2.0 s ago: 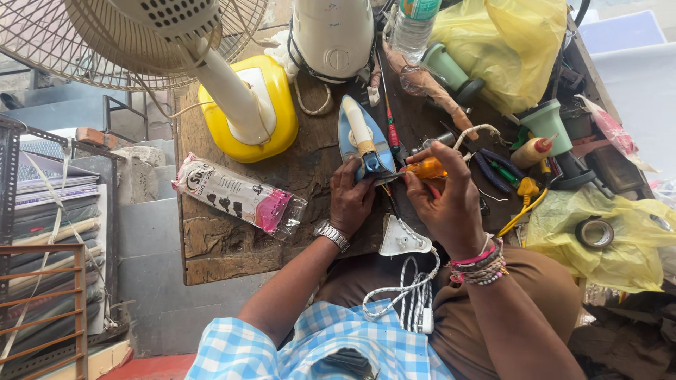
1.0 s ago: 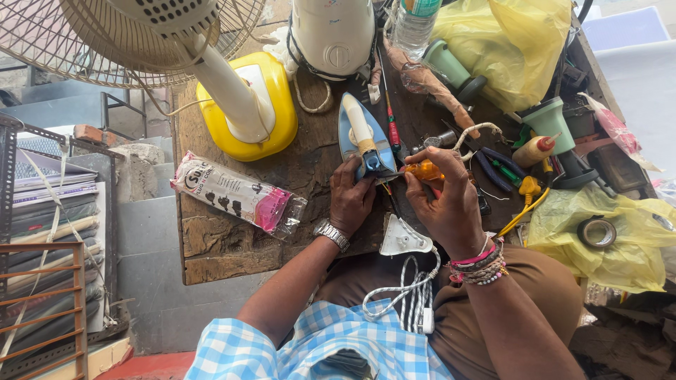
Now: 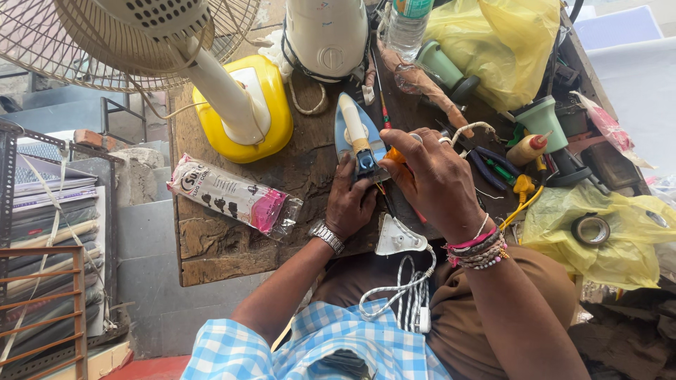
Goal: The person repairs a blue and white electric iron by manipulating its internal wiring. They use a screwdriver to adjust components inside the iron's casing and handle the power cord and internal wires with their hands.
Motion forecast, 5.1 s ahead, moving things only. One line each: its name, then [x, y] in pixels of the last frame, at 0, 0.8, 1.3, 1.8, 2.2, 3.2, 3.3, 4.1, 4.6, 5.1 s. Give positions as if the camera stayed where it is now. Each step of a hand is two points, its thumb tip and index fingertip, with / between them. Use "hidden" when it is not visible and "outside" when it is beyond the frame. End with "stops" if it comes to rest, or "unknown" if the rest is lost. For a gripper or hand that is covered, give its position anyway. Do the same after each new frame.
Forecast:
right hand: [380, 166]/[389, 130] [384, 165]/[368, 125] [381, 166]/[367, 131] [381, 163]/[376, 119] [375, 170]/[363, 129] [378, 169]/[370, 130] [378, 169]/[366, 132] [374, 169]/[366, 129] [377, 161]/[366, 124] [379, 167]/[359, 137]

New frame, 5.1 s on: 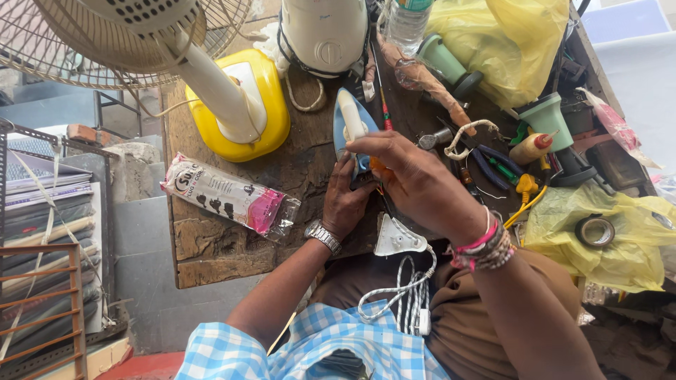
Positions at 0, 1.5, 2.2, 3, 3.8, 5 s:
orange-handled screwdriver: [376, 165] [372, 165] [368, 159] [439, 126] [443, 126] [406, 144]
left hand: [367, 189]/[376, 183] [368, 177]/[374, 171] [369, 173]/[374, 168] [365, 177]/[371, 176] [369, 179]/[360, 178] [362, 177]/[359, 153]
right hand: [375, 171]/[352, 141] [373, 172]/[357, 152] [370, 156]/[364, 127] [429, 132]/[444, 112] [434, 129]/[456, 113] [381, 186]/[386, 178]

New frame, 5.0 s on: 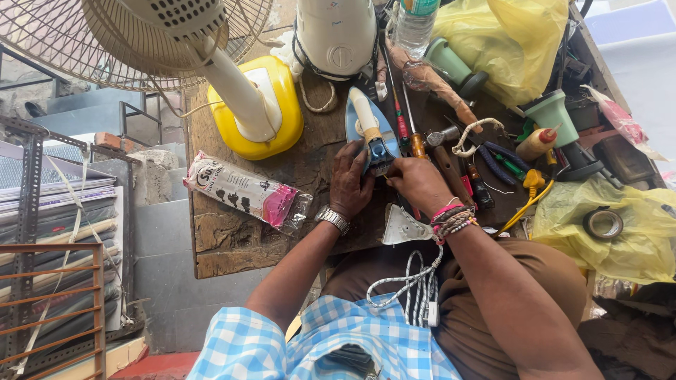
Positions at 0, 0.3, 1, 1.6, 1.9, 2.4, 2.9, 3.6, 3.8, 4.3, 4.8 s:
left hand: [370, 172]/[367, 149] [371, 170]/[368, 149] [348, 180]/[339, 152] [343, 223]/[343, 218] [359, 181]/[360, 175] [376, 172]/[376, 144] [302, 148]/[337, 147] [394, 183]/[391, 175] [389, 175]/[390, 177] [387, 175]/[388, 175] [388, 186]/[392, 179]
right hand: [388, 182]/[392, 174] [388, 179]/[391, 174] [412, 178]/[409, 166] [428, 179]/[423, 161] [399, 172]/[394, 158] [387, 180]/[381, 172] [384, 167]/[376, 170] [401, 168]/[403, 161] [399, 175]/[396, 167] [390, 175]/[388, 169] [386, 172]/[389, 166]

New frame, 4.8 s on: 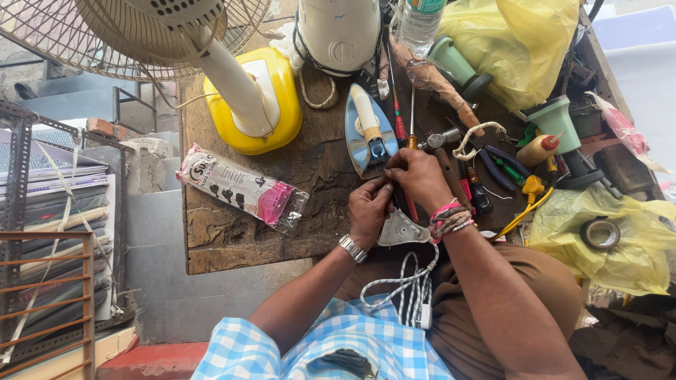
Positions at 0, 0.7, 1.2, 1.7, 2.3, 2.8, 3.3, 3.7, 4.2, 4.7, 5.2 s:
white braided power cord with cover: [407, 255] [401, 263] [399, 263] [400, 264] [399, 264] [399, 264] [399, 259] [399, 261] [398, 263] [398, 266] [407, 259]
left hand: [390, 186]/[394, 179] [363, 181]/[357, 158] [360, 182]/[365, 173] [362, 184]/[367, 174] [362, 185]/[367, 177] [362, 188]/[366, 178] [362, 186]/[365, 177] [366, 186]/[362, 173] [374, 183]/[360, 156] [369, 184]/[362, 155] [374, 179]/[365, 152]
right hand: [389, 172]/[392, 165] [384, 175]/[385, 168] [384, 176]/[381, 168] [380, 174]/[379, 167] [380, 175]/[379, 169] [383, 181]/[377, 176] [380, 178]/[378, 173] [377, 179]/[376, 173] [389, 182]/[376, 175] [388, 182]/[374, 175] [429, 162]/[407, 146]

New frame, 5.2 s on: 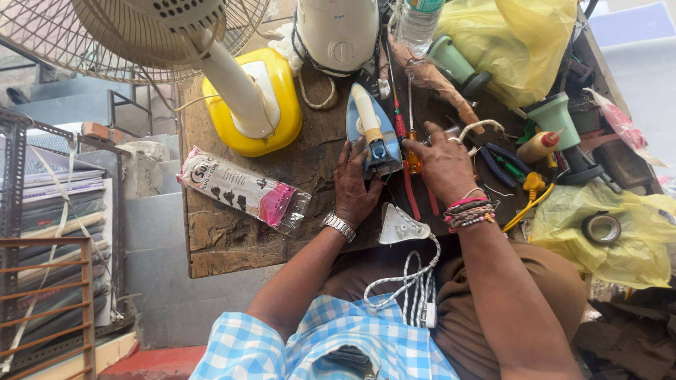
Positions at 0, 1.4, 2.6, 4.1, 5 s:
orange-handled screwdriver: [412, 141] [449, 146] [400, 152] [425, 131] [425, 131]
right hand: [430, 159]/[408, 144] [432, 157]/[457, 116] [386, 155]/[396, 121] [377, 217]/[371, 204] [417, 166]/[416, 162]

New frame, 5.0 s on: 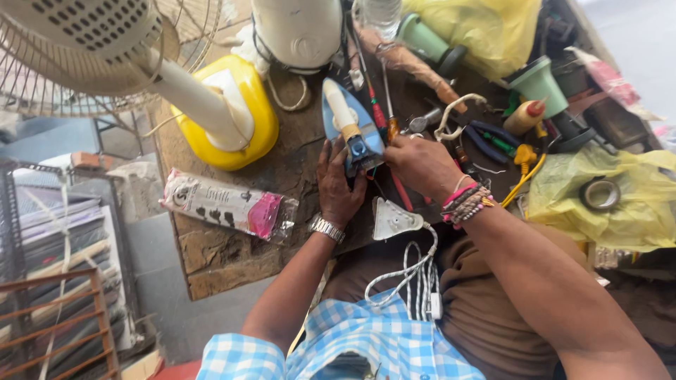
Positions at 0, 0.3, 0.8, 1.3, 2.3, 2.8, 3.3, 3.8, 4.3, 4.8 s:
left hand: [360, 171]/[346, 147] [357, 170]/[343, 144] [354, 180]/[335, 153] [353, 180]/[353, 165] [353, 178]/[330, 142] [358, 178]/[343, 145] stops
right hand: [386, 161]/[384, 157] [360, 170]/[365, 165] [365, 178]/[369, 167] [367, 176]/[374, 169] [369, 171]/[368, 157] [371, 173]/[365, 163] [366, 175]/[364, 168] [367, 178]/[366, 172] stops

